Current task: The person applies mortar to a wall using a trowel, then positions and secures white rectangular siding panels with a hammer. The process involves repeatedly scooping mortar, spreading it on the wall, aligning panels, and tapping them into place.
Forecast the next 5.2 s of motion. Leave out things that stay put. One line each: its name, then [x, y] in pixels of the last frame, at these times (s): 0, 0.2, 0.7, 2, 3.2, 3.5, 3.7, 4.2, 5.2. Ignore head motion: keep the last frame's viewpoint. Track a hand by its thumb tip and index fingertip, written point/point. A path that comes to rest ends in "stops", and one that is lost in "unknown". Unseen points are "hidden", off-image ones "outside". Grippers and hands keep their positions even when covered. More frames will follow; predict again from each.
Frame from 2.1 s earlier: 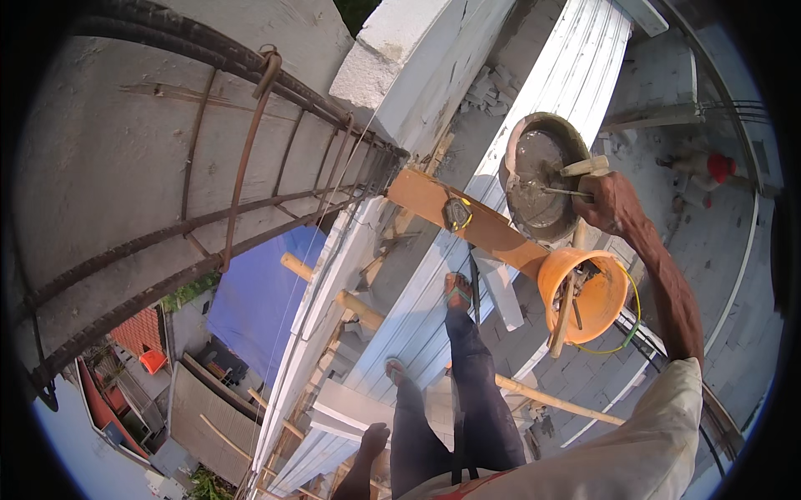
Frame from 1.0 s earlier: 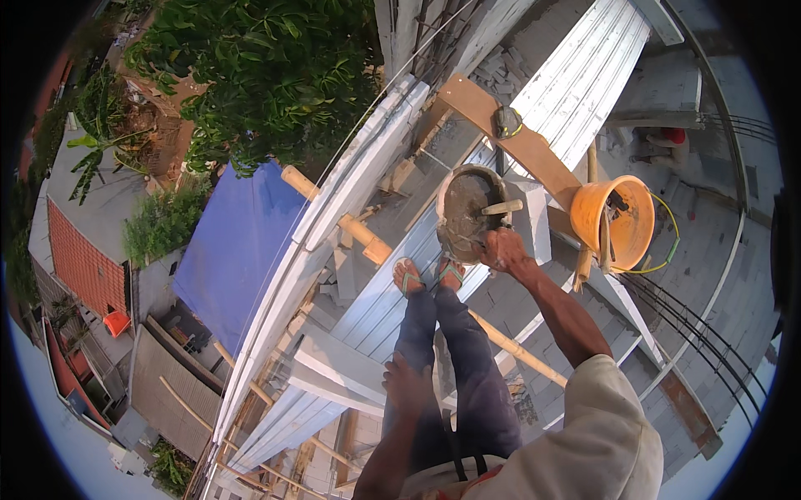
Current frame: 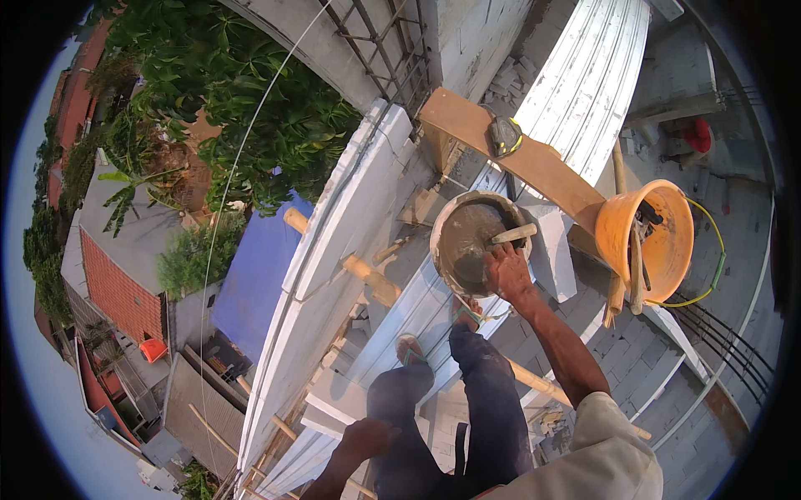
wooden-handled trowel: [496, 239] [500, 237] [492, 244] [494, 257] [492, 271] [494, 268] [495, 265] [449, 162] [383, 146]
left hand: [399, 427]/[387, 428] [419, 332]/[411, 324] [456, 268]/[429, 249] [423, 262]/[413, 242] [369, 93]/[358, 92] [366, 94]/[357, 91] [369, 92]/[360, 89] [378, 219]/[372, 206] [422, 269]/[418, 257]
right hand: [486, 268]/[488, 258] [494, 249]/[500, 237] [508, 241]/[515, 236] [503, 280]/[507, 286] [506, 305]/[507, 303] [508, 302]/[510, 300] [510, 297]/[512, 298] [484, 195]/[485, 177] [423, 175]/[406, 157]

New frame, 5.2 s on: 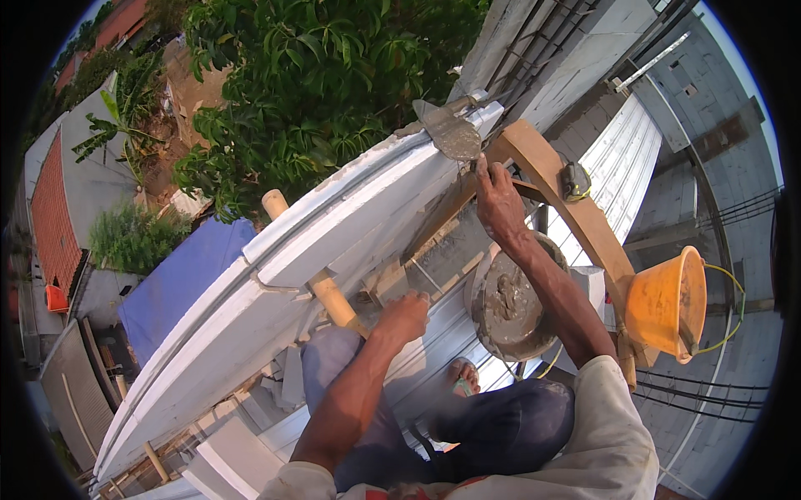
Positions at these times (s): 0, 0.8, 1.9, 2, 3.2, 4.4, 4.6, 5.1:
wooden-handled trowel: [457, 137] [374, 161] [323, 227] [346, 226] [527, 203] [433, 188] [437, 241] [521, 309]
left hand: [425, 319]/[421, 303] [430, 318]/[424, 302] [440, 313]/[440, 290] [438, 317]/[437, 299] [432, 321]/[426, 306] [428, 319]/[420, 302] [429, 327]/[422, 313] [428, 320]/[429, 312]
right hand: [481, 192]/[478, 160] [396, 178]/[421, 202] [381, 282]/[383, 256] [407, 281]/[410, 254] [544, 233]/[538, 248] [464, 230]/[462, 205] [481, 281]/[477, 254] [531, 333]/[542, 329]

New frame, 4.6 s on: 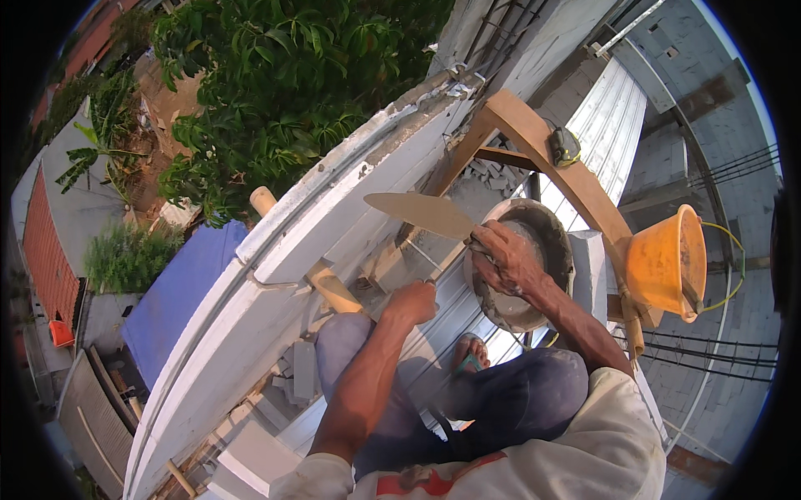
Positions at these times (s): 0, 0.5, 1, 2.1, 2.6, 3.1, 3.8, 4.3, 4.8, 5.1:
wooden-handled trowel: [437, 217] [526, 280] [499, 229] [386, 203] [546, 257] [535, 272] [370, 226] [323, 272] [351, 158] [305, 243]
left hand: [435, 306]/[427, 292] [434, 299]/[433, 290] [430, 296]/[431, 289] [433, 314]/[436, 303] [437, 330]/[439, 327] [434, 324]/[438, 320] [426, 325]/[431, 318] [432, 324]/[438, 318] [432, 322]/[434, 311] [428, 317]/[429, 309]
right hand: [484, 255]/[478, 227] [538, 304]/[549, 299] [527, 271]/[526, 273] [440, 236]/[420, 205] [559, 292]/[569, 285] [551, 299]/[556, 313] [415, 250]/[400, 228] [390, 277]/[356, 254] [407, 197]/[395, 173] [371, 274]/[358, 247]

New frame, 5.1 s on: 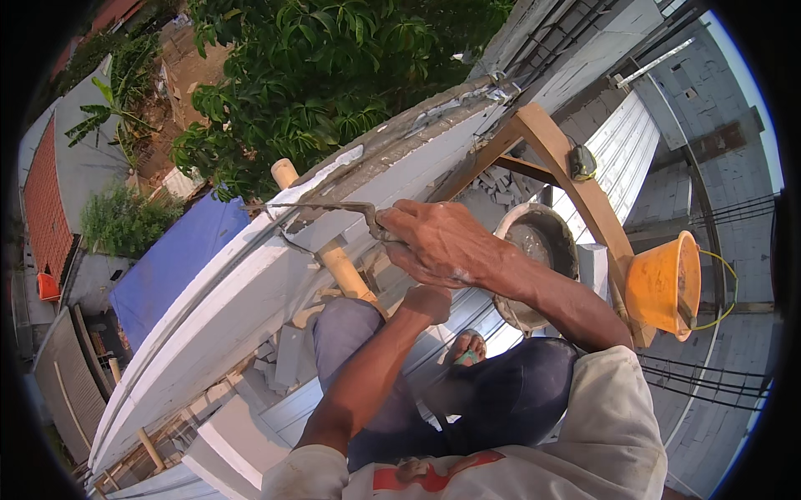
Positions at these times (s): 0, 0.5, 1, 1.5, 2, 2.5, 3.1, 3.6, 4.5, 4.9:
wooden-handled trowel: [343, 207] [551, 281] [544, 300] stops
white rectangular block: [593, 270] [593, 270] [582, 289] [638, 326] [620, 235] [525, 93] [492, 64] [499, 64] [503, 62] [496, 67]
claw hammer: hidden [686, 305] [686, 305] [686, 305] [686, 305] [686, 305] [686, 305] [686, 305] [673, 317] [673, 298]
left hand: [436, 307]/[437, 300] [439, 312]/[432, 297] [428, 299]/[421, 287] [472, 258]/[469, 245] [571, 302]/[556, 207] [504, 112]/[470, 39] [491, 66]/[462, 21] [499, 63]/[467, 25] [510, 61]/[467, 8] [505, 61]/[478, 12]
right hand: [407, 245]/[396, 218] [555, 312]/[562, 297] [572, 306]/[597, 287] [626, 368]/[662, 347] [616, 297]/[608, 253] [572, 284]/[558, 240] [578, 355]/[560, 333] [563, 344]/[555, 340] [671, 284]/[670, 287] [675, 285]/[674, 281]

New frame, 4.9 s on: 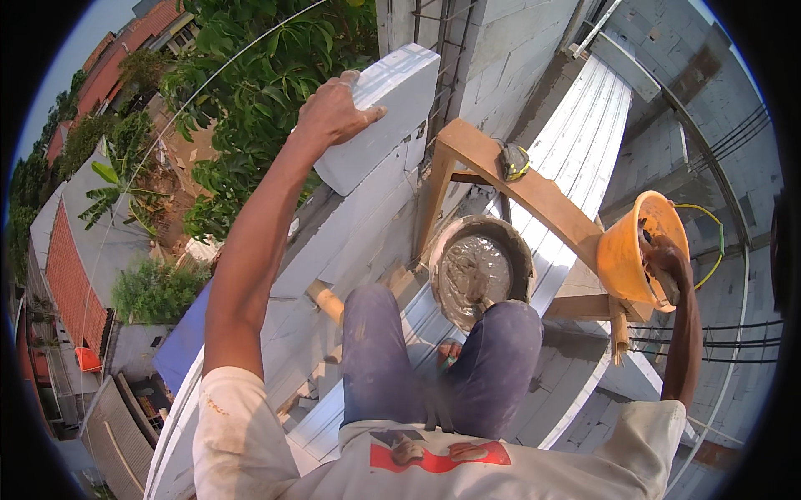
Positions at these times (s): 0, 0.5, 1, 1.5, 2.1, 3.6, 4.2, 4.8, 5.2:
claw hammer: [653, 265] [681, 268] [614, 349] [564, 325] [482, 99] [434, 52] [406, 64] [411, 58] [407, 53]
left hand: [379, 111]/[350, 74] [379, 117]/[349, 80] [386, 131]/[372, 94] [393, 136]/[378, 93] [401, 141]/[382, 98] [371, 161]/[347, 104] [355, 181]/[338, 123] [352, 174]/[336, 123] [384, 169]/[369, 124]
right hand: [650, 251]/[652, 246] [681, 269]/[689, 249] [608, 352]/[606, 355] [560, 329]/[547, 311] [492, 144]/[496, 102] [452, 110]/[438, 63] [441, 121]/[426, 78] stops

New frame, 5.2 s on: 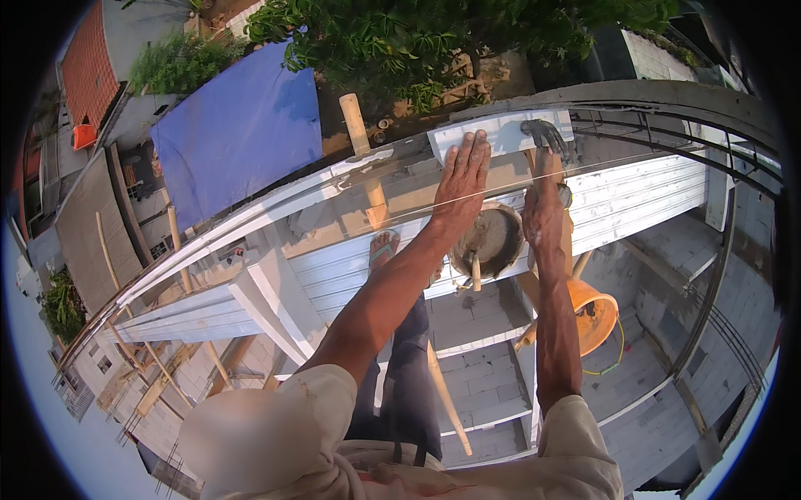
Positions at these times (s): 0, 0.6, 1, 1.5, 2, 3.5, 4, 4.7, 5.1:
wooden-handled trowel: [476, 262] [476, 262] [476, 262] [476, 262] [476, 262] [460, 276] [355, 210] [375, 171] [321, 197]
claw hammer: [544, 162] [543, 166] [548, 185] [557, 255] [562, 245] [538, 256] stops
left hand: [472, 181]/[485, 146] [464, 180]/[480, 143] [464, 179]/[479, 143] [396, 288]/[403, 254] [364, 351]/[350, 324] [321, 349]/[307, 334] [317, 350]/[306, 339] stops
right hand: [530, 190]/[547, 153] [525, 188]/[543, 156] [525, 207]/[547, 176] [533, 266]/[553, 251] [544, 255]/[561, 248] [452, 298]/[457, 293] [384, 240]/[388, 229] [401, 205]/[401, 185] [348, 225]/[347, 207]

